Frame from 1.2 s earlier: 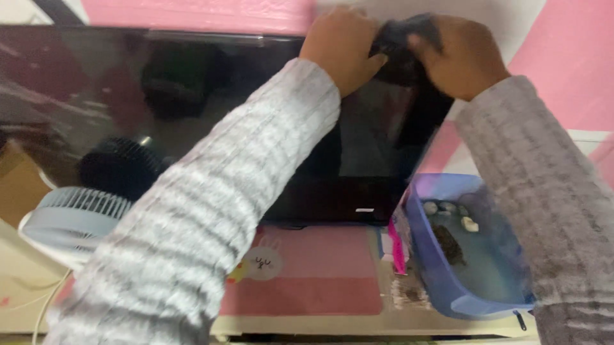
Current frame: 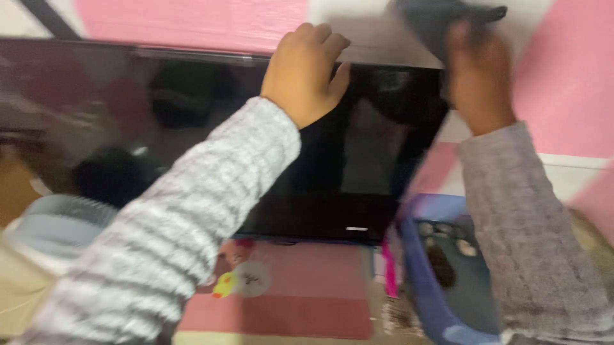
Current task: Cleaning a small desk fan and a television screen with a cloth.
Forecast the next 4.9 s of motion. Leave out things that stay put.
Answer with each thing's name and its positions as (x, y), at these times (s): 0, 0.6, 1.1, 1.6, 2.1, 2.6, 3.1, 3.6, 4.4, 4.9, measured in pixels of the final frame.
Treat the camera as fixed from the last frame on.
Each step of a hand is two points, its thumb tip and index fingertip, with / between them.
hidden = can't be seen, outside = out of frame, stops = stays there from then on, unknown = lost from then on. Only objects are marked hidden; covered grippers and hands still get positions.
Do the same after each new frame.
dark gray cleaning cloth: (439, 25) (121, 14) outside outside (54, 116) (161, 155) (230, 154) (225, 170) (228, 201) (226, 199)
left hand: (347, 69)/(345, 46) (70, 35)/(64, 9) outside outside (35, 67)/(89, 80) (167, 128)/(189, 146) (158, 166)/(193, 157) (214, 188)/(215, 175) (207, 206)/(218, 205) (204, 210)/(217, 204)
right hand: (465, 26)/(451, 31) (127, 11)/(160, 14) outside outside (136, 107)/(101, 103) (191, 133)/(165, 139) (237, 162)/(244, 142) (240, 175)/(245, 154) (238, 203)/(240, 188) (238, 203)/(239, 189)

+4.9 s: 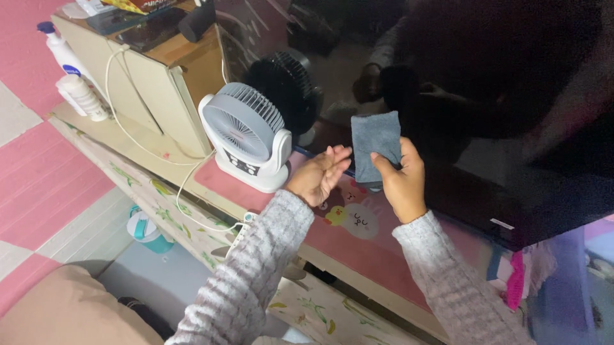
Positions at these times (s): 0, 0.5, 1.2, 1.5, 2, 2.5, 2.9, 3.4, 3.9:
dark gray cleaning cloth: (375, 148) (378, 162) (333, 180) (313, 190) (312, 192) (306, 185) stops
left hand: (330, 151)/(341, 149) (337, 164)/(343, 160) (307, 161)/(316, 165) (305, 167)/(308, 181) (309, 181)/(310, 195) (347, 199)/(355, 211) (319, 197)/(319, 191) (317, 194)/(318, 201) (370, 196)/(373, 193)
right hand: (374, 155)/(378, 142) (377, 166)/(392, 149) (337, 183)/(347, 175) (308, 192)/(324, 181) (311, 205)/(320, 185) (355, 204)/(356, 200) (359, 218)/(361, 222) (315, 202)/(320, 203) (373, 205)/(371, 197)

